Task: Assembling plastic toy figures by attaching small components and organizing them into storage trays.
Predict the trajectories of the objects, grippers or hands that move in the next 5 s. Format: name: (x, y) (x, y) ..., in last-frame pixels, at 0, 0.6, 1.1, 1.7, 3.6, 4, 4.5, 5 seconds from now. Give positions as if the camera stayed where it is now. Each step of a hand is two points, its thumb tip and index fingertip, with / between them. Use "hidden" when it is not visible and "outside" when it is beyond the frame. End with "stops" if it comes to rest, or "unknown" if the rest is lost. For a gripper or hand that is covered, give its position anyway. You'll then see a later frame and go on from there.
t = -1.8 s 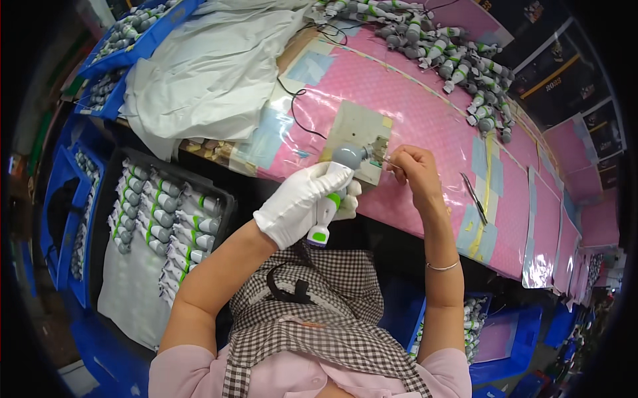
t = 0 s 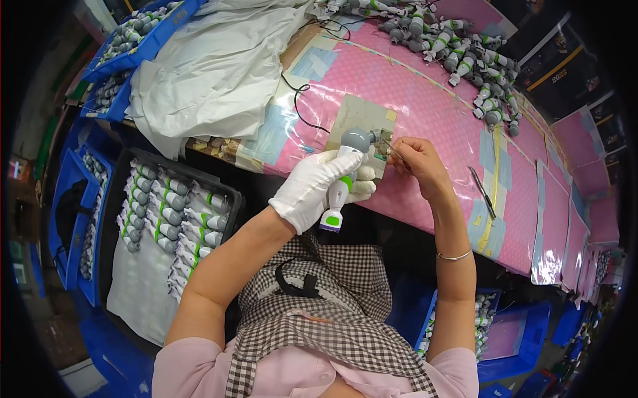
white, grey and green toy figure: (343, 179) (301, 152) hidden hidden hidden hidden hidden hidden
white, grey and green toy figure: hidden hidden hidden (442, 40) (341, 216) (345, 189) (349, 182) (339, 147)
thin pink swab stick: hidden hidden hidden (440, 157) hidden hidden hidden (427, 151)
left hand: (354, 151)/(366, 159) (291, 131)/(307, 129) (141, 75)/(155, 78) (346, 160)/(372, 129) (358, 200)/(361, 201) (364, 173)/(364, 171) (363, 162)/(370, 168) (332, 153)/(319, 130)
right hand: (395, 146)/(391, 161) (448, 155)/(439, 148) (458, 186)/(456, 182) (431, 46)/(444, 44) (402, 151)/(395, 148) (396, 153)/(394, 151) (394, 153)/(396, 156) (433, 158)/(437, 156)

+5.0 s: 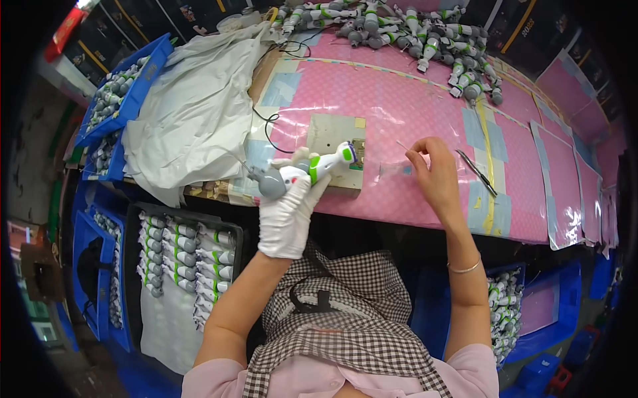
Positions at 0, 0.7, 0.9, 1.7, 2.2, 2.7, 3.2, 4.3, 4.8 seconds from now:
white, grey and green toy figure: (309, 170) (308, 180) (314, 179) (190, 288) (165, 312) hidden hidden (181, 297) (181, 297)
white, grey and green toy figure: hidden hidden hidden hidden hidden hidden (371, 27) (323, 150) (301, 159)
thin pink swab stick: (405, 147) (334, 181) (340, 177) hidden hidden (403, 136) stops
left hand: (304, 178)/(287, 159) (317, 188)/(295, 175) (323, 187)/(300, 173) (153, 307)/(147, 311) (176, 319)/(172, 307) (187, 309)/(185, 307) (173, 239)/(170, 227) (299, 134)/(325, 115) (303, 158)/(296, 139)
right hand: (413, 153)/(416, 149) (342, 181)/(342, 174) (344, 182)/(345, 177) (420, 136)/(424, 122) (429, 120)/(429, 107) (419, 94)/(417, 85) (360, 33)/(363, 21) (373, 196)/(361, 166) (414, 128)/(418, 123)

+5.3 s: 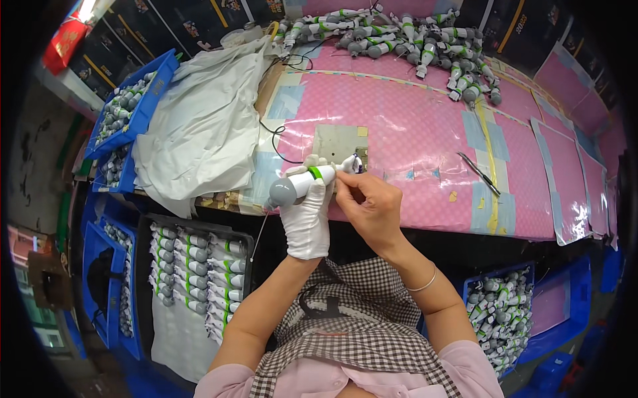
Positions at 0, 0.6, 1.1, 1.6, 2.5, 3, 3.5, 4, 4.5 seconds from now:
white, grey and green toy figure: (314, 176) (301, 161) (344, 217) (345, 234) (321, 225) (221, 375) hidden hidden hidden
white, grey and green toy figure: hidden hidden hidden hidden hidden hidden hidden (426, 59) (393, 117)
thin pink swab stick: (340, 176) hidden hidden hidden hidden hidden hidden (422, 156) (422, 156)
left hand: (321, 180)/(307, 168) (277, 150)/(291, 129) (313, 173)/(365, 181) (362, 234)/(359, 228) (315, 196)/(336, 197) (219, 384)/(221, 376) (237, 364)/(238, 355) (212, 301)/(205, 293) (350, 123)/(361, 118)
right hand: (340, 184)/(340, 175) (423, 149)/(422, 143) (393, 133)/(380, 127) (385, 161)/(379, 162) (372, 162)/(371, 168) (377, 100)/(361, 104) (429, 102)/(423, 98) (411, 73)/(418, 71) (418, 166)/(416, 150)

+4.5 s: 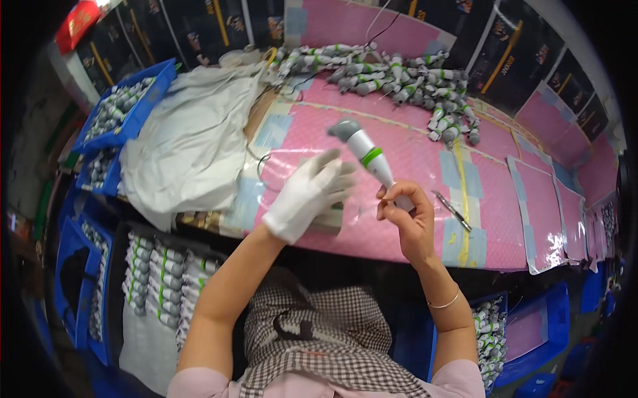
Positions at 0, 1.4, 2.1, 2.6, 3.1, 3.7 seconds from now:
white, grey and green toy figure: (371, 159) (321, 261) (319, 248) (312, 246) (310, 242) (154, 279)
left hand: (330, 162)/(341, 157) (330, 248)/(331, 238) (320, 223)/(328, 221) (317, 218)/(328, 217) (317, 215)/(329, 215) (201, 254)/(193, 239)
right hand: (390, 205)/(390, 191) (355, 202)/(348, 208) (349, 198)/(358, 214) (352, 197)/(358, 213) (349, 194)/(355, 210) (382, 179)/(371, 171)

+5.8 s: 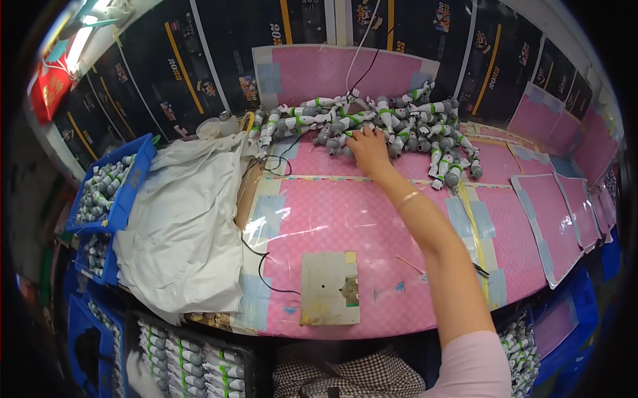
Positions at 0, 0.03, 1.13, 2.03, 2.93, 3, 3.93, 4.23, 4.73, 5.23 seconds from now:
white, grey and green toy figure: (361, 141) (366, 142) (310, 297) (328, 331) (203, 342) (165, 364) hidden hidden hidden hidden
white, grey and green toy figure: hidden hidden hidden hidden hidden hidden (389, 124) (385, 118) (358, 248) (326, 303)
left hand: (139, 360)/(136, 354) (140, 347)/(137, 338) (267, 269)/(309, 258) (336, 321)/(337, 312) (217, 347)/(206, 331) (178, 376)/(169, 365) (159, 386)/(150, 377) (142, 367)/(132, 358) (330, 248)/(341, 227) (288, 264)/(329, 258)
right hand: (364, 150)/(359, 140) (361, 152)/(355, 140) (343, 334)/(333, 326) (363, 280)/(360, 285) (374, 277)/(365, 269) (371, 268)/(362, 260) (397, 143)/(398, 135) (384, 134)/(382, 132) (405, 264)/(393, 249) (354, 342)/(343, 334)

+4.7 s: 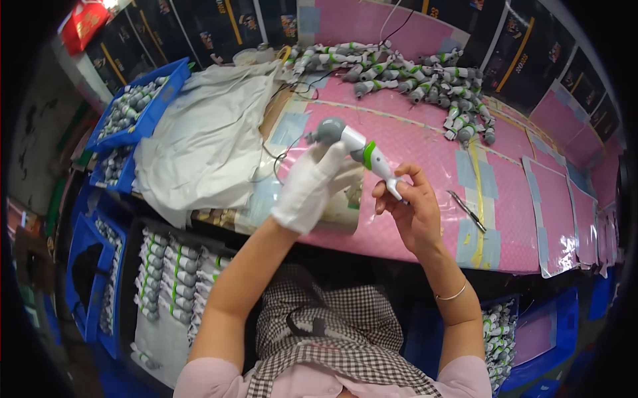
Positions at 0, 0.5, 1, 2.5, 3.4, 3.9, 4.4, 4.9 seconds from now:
white, grey and green toy figure: (363, 153) (327, 201) (323, 262) (329, 241) (352, 267) (353, 275) stops
thin pink swab stick: (411, 198) (411, 198) hidden hidden (431, 193) (366, 255) (370, 259) (370, 262)
left hand: (339, 146)/(351, 139) (298, 163)/(336, 164) (312, 228)/(342, 239) (330, 219)/(342, 221) (356, 249)/(365, 247) (360, 262)/(362, 262) stops
right hand: (404, 182)/(395, 167) (346, 256)/(337, 239) (390, 187)/(376, 182) (368, 205)/(367, 201) (421, 187)/(427, 187) (369, 257)/(366, 249) (369, 256)/(368, 250) (368, 260)/(370, 255)

